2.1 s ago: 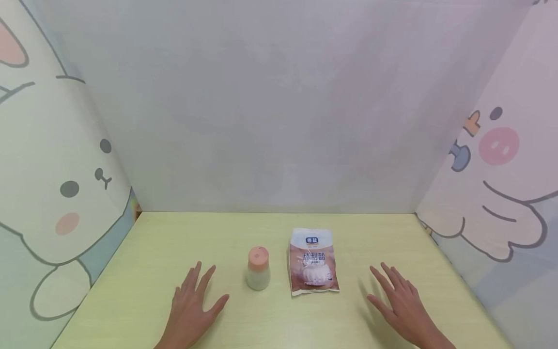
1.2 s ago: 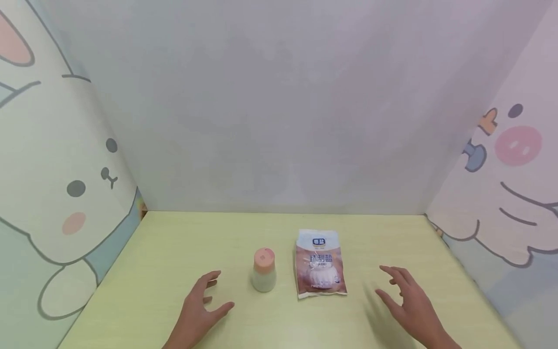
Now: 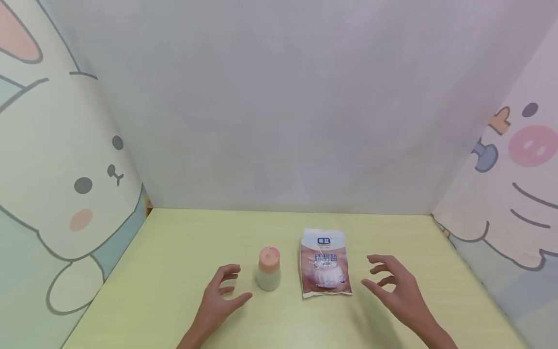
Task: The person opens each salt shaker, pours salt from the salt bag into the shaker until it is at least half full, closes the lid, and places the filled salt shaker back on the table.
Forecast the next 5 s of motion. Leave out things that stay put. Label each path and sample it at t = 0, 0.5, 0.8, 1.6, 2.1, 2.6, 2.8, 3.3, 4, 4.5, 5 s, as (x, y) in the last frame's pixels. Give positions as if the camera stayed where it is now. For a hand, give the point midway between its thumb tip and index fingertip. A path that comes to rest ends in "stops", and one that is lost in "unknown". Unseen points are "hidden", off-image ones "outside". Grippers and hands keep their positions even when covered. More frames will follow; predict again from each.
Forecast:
left hand: (244, 284) (252, 280) (255, 278) (262, 273) (266, 272) stops
right hand: (369, 275) (356, 268) (349, 266) (330, 263) (317, 262) (299, 262) (293, 260) (280, 261) (270, 263) stops

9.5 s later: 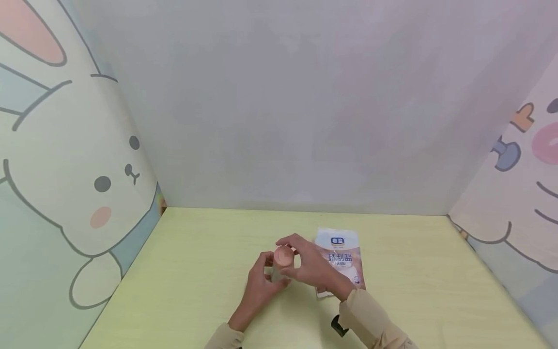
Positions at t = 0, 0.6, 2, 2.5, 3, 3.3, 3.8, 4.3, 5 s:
pink salt shaker lid: (283, 257) (284, 256) hidden (287, 255) (289, 253) (290, 253) (297, 257) (310, 259) (329, 268)

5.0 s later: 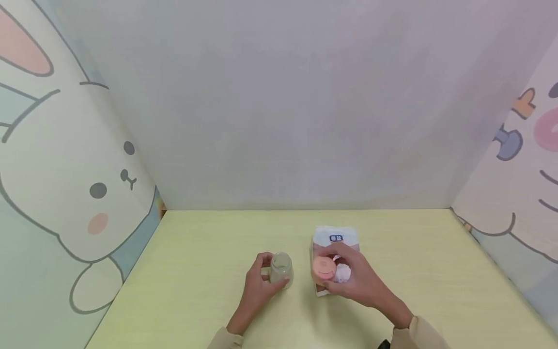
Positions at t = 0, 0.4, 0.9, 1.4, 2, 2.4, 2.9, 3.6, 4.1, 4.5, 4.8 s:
pink salt shaker lid: (323, 269) (335, 277) (350, 285) (363, 290) (375, 298) (383, 302) (390, 306) (406, 313) (413, 316) (417, 319) (418, 319)
right hand: (322, 273) (336, 281) (351, 289) (364, 295) (376, 301) (384, 306) (392, 310) (407, 317) (415, 320) stops

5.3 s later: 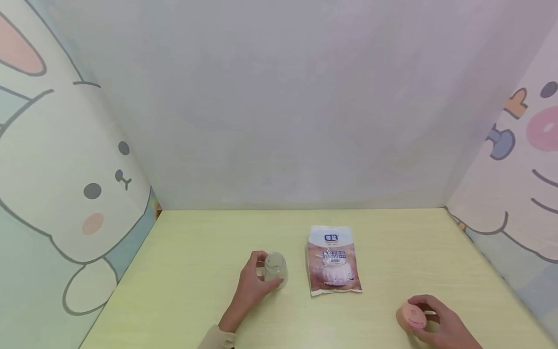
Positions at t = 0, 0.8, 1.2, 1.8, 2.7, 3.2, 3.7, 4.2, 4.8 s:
left hand: (275, 271) (272, 257) (272, 246) (284, 230) (303, 228) (306, 225) (310, 225) (315, 226) (315, 228)
right hand: (413, 320) (418, 315) (421, 310) (414, 300) (387, 281) (370, 279) (360, 283) (357, 285) (355, 290)

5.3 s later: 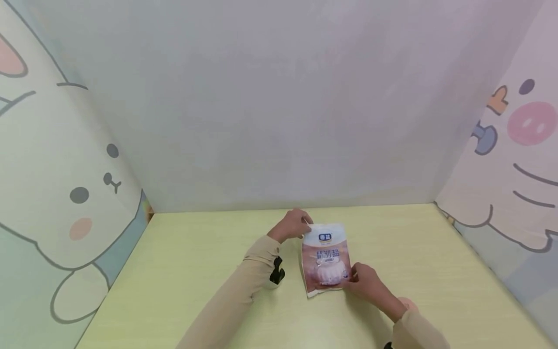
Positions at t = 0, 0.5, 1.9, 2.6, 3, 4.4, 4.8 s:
white and brown salt bag: (326, 259) (327, 261) (330, 272) (332, 275) (329, 273) (320, 256) (319, 254)
left hand: (313, 229) (318, 233) (328, 250) (326, 251) (320, 248) (296, 237) (290, 238)
right hand: (349, 286) (349, 287) (342, 294) (347, 300) (347, 298) (357, 275) (359, 270)

